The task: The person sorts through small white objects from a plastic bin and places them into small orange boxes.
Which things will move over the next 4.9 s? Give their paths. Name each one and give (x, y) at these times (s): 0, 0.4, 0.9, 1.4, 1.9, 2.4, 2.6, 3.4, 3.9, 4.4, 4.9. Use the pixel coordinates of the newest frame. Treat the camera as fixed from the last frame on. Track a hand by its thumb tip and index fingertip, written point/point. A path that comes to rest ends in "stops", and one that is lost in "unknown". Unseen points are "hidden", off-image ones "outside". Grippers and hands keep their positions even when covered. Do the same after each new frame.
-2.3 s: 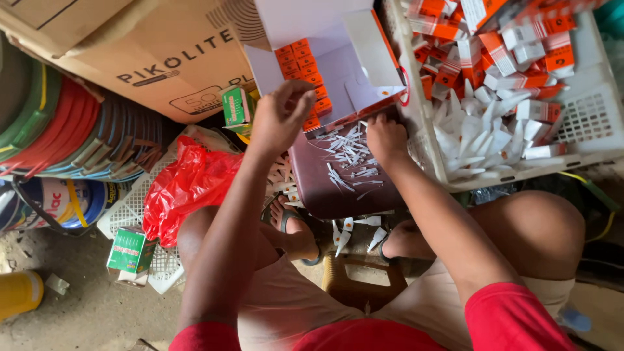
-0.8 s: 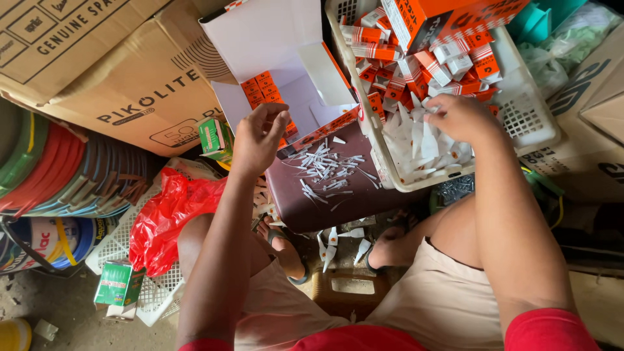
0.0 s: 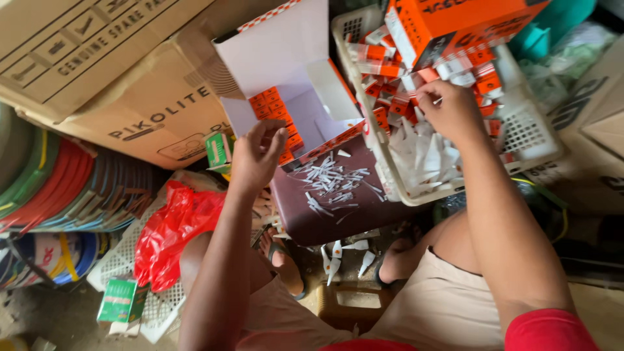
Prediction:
small orange glue box: (381, 118) (381, 118) (380, 118) (393, 113) (372, 135) (333, 157) (335, 154) (321, 151) (315, 154) (312, 156) (327, 173)
white glue bottle: hidden hidden hidden hidden hidden hidden hidden hidden hidden (421, 114) (360, 134)
left hand: (283, 133)/(284, 126) (294, 127)/(292, 120) (291, 138)/(289, 131) (290, 143)/(287, 135) (330, 163)/(319, 132) (341, 175)/(340, 154) (341, 172)/(339, 151) (326, 151)/(329, 149) (302, 136)/(319, 142) (299, 139)/(314, 151) (326, 148)/(334, 166)
right hand: (422, 98)/(421, 92) (454, 101)/(454, 97) (387, 128)/(372, 107) (402, 109)/(401, 103) (394, 124)/(389, 130) (361, 150)/(347, 158) (343, 157)/(343, 154) (336, 153)/(329, 141) (402, 108)/(398, 102) (423, 109)/(423, 105) (378, 128)/(373, 113)

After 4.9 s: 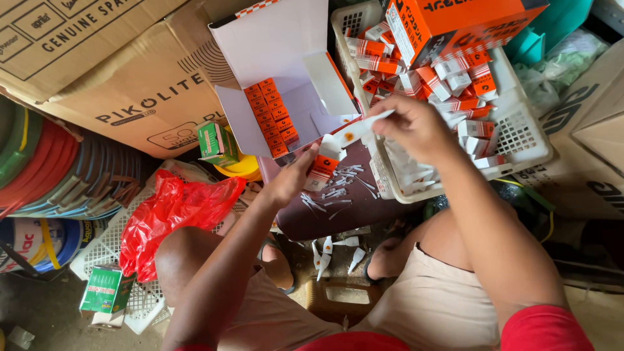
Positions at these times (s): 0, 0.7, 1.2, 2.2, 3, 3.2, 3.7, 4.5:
small orange glue box: (322, 168) (320, 173) (281, 151) (296, 161) (310, 171) (299, 158) stops
white glue bottle: (357, 130) (328, 146) hidden hidden hidden hidden hidden hidden
thin white nozzle tip: hidden hidden hidden (325, 183) (315, 147) hidden hidden hidden
left hand: (322, 143)/(329, 162) (322, 146)/(324, 161) (276, 133)/(276, 141) (292, 142)/(293, 146) (311, 148)/(317, 163) (288, 137)/(308, 151) (287, 136)/(297, 152) (288, 135)/(294, 149)
right hand: (375, 124)/(371, 110) (332, 154)/(330, 155) (329, 163)/(329, 164) (333, 191)/(334, 193) (321, 150)/(317, 147) (335, 130)/(331, 126) (321, 189)/(321, 195) (334, 179)/(330, 179)

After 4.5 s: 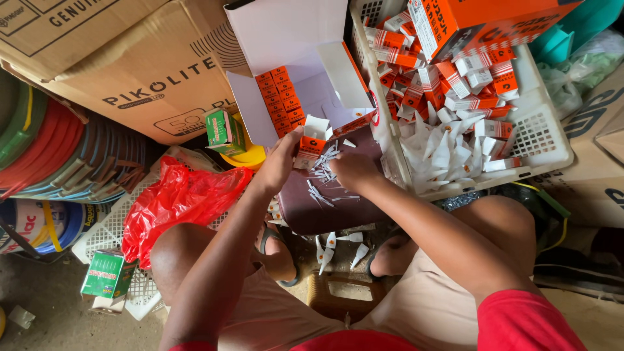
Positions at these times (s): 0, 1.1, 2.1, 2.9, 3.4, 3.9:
small orange glue box: (311, 146) (310, 147) (311, 150) (319, 152) (322, 159) (321, 164)
left hand: (304, 125)/(308, 140) (303, 126)/(304, 141) (303, 131)/(312, 145) (293, 132)/(328, 143) (322, 143)/(320, 143) (322, 145)/(321, 149)
right hand: (345, 173)/(340, 172) (342, 173)/(342, 177) (335, 146)/(339, 145) (348, 138)/(341, 129) (336, 143)/(327, 132) (333, 151)/(324, 141)

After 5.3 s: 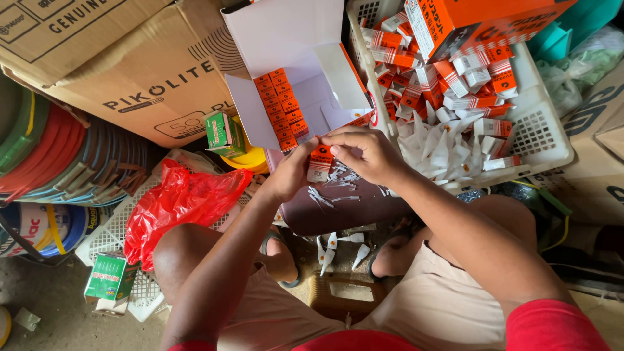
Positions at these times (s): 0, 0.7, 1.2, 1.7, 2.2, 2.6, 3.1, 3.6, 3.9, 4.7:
small orange glue box: (320, 162) (319, 125) (316, 129) (303, 133) (304, 137) (304, 137) (304, 137) (304, 137) (304, 137) hidden
small orange glue box: hidden hidden hidden hidden hidden hidden (405, 100) (415, 84) (384, 106) (338, 142)
left hand: (315, 140)/(329, 143) (296, 120)/(302, 110) (261, 108)/(272, 115) (263, 112)/(268, 115) (269, 114)/(273, 117) (279, 119)/(281, 121) (287, 127)/(287, 126) (306, 134)/(304, 129) (328, 154)/(321, 125) (334, 158)/(336, 122)
right hand: (331, 144)/(321, 141) (326, 130)/(322, 110) (324, 132)/(318, 116) (308, 137)/(306, 124) (322, 140)/(314, 114) (429, 107)/(421, 100) (414, 104)/(408, 98) (431, 91)/(421, 86) (420, 107)/(398, 93) (347, 147)/(341, 123)

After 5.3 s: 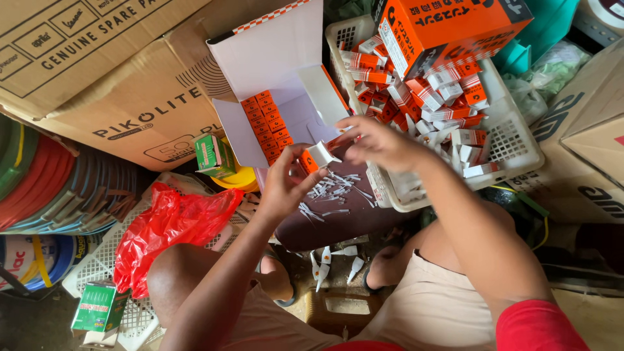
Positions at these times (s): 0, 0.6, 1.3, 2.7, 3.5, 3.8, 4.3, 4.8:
small orange glue box: (313, 159) (307, 156) (308, 162) (310, 158) (297, 158) (297, 158) (296, 155) (304, 161)
white glue bottle: hidden (386, 147) (337, 146) hidden hidden hidden hidden hidden
thin white nozzle tip: hidden hidden hidden hidden hidden hidden (313, 162) (325, 144)
left hand: (325, 173)/(312, 150) (319, 169)/(301, 143) (324, 170)/(311, 143) (321, 173)/(310, 144) (308, 169)/(297, 141) (309, 168)/(298, 141) (307, 166)/(295, 137) (313, 173)/(304, 144)
right hand: (348, 154)/(338, 128) (382, 154)/(383, 146) (357, 143)/(350, 136) (409, 98)/(407, 92) (328, 192)/(331, 197) (327, 190)/(331, 194) (315, 165)/(319, 165) (324, 147)/(321, 138)

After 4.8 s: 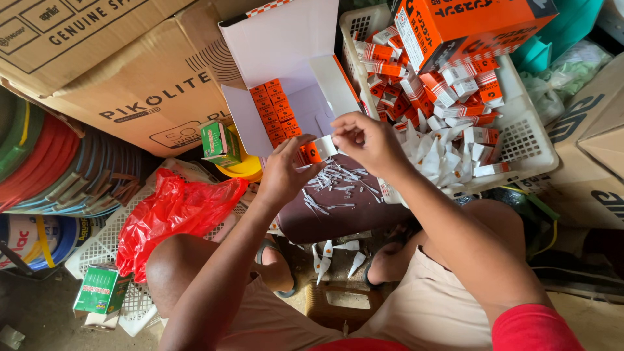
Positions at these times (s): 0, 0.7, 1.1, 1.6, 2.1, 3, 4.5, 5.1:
small orange glue box: (313, 152) (307, 147) (305, 148) (306, 149) (306, 149) (320, 157) (325, 157) (328, 156)
thin white nozzle tip: hidden hidden hidden hidden (324, 171) (354, 124) hidden hidden
left hand: (321, 164)/(314, 134) (318, 158)/(305, 131) (317, 159)/(306, 132) (318, 160)/(307, 132) (317, 159)/(307, 131) (332, 169)/(324, 139) (337, 177)/(323, 144) (338, 172)/(330, 143)
right hand: (335, 139)/(333, 129) (345, 166)/(345, 169) (334, 187)/(337, 192) (335, 193)/(341, 199) (335, 183)/(332, 182) (362, 126)/(363, 120) (352, 154)/(339, 138) (340, 161)/(333, 133)

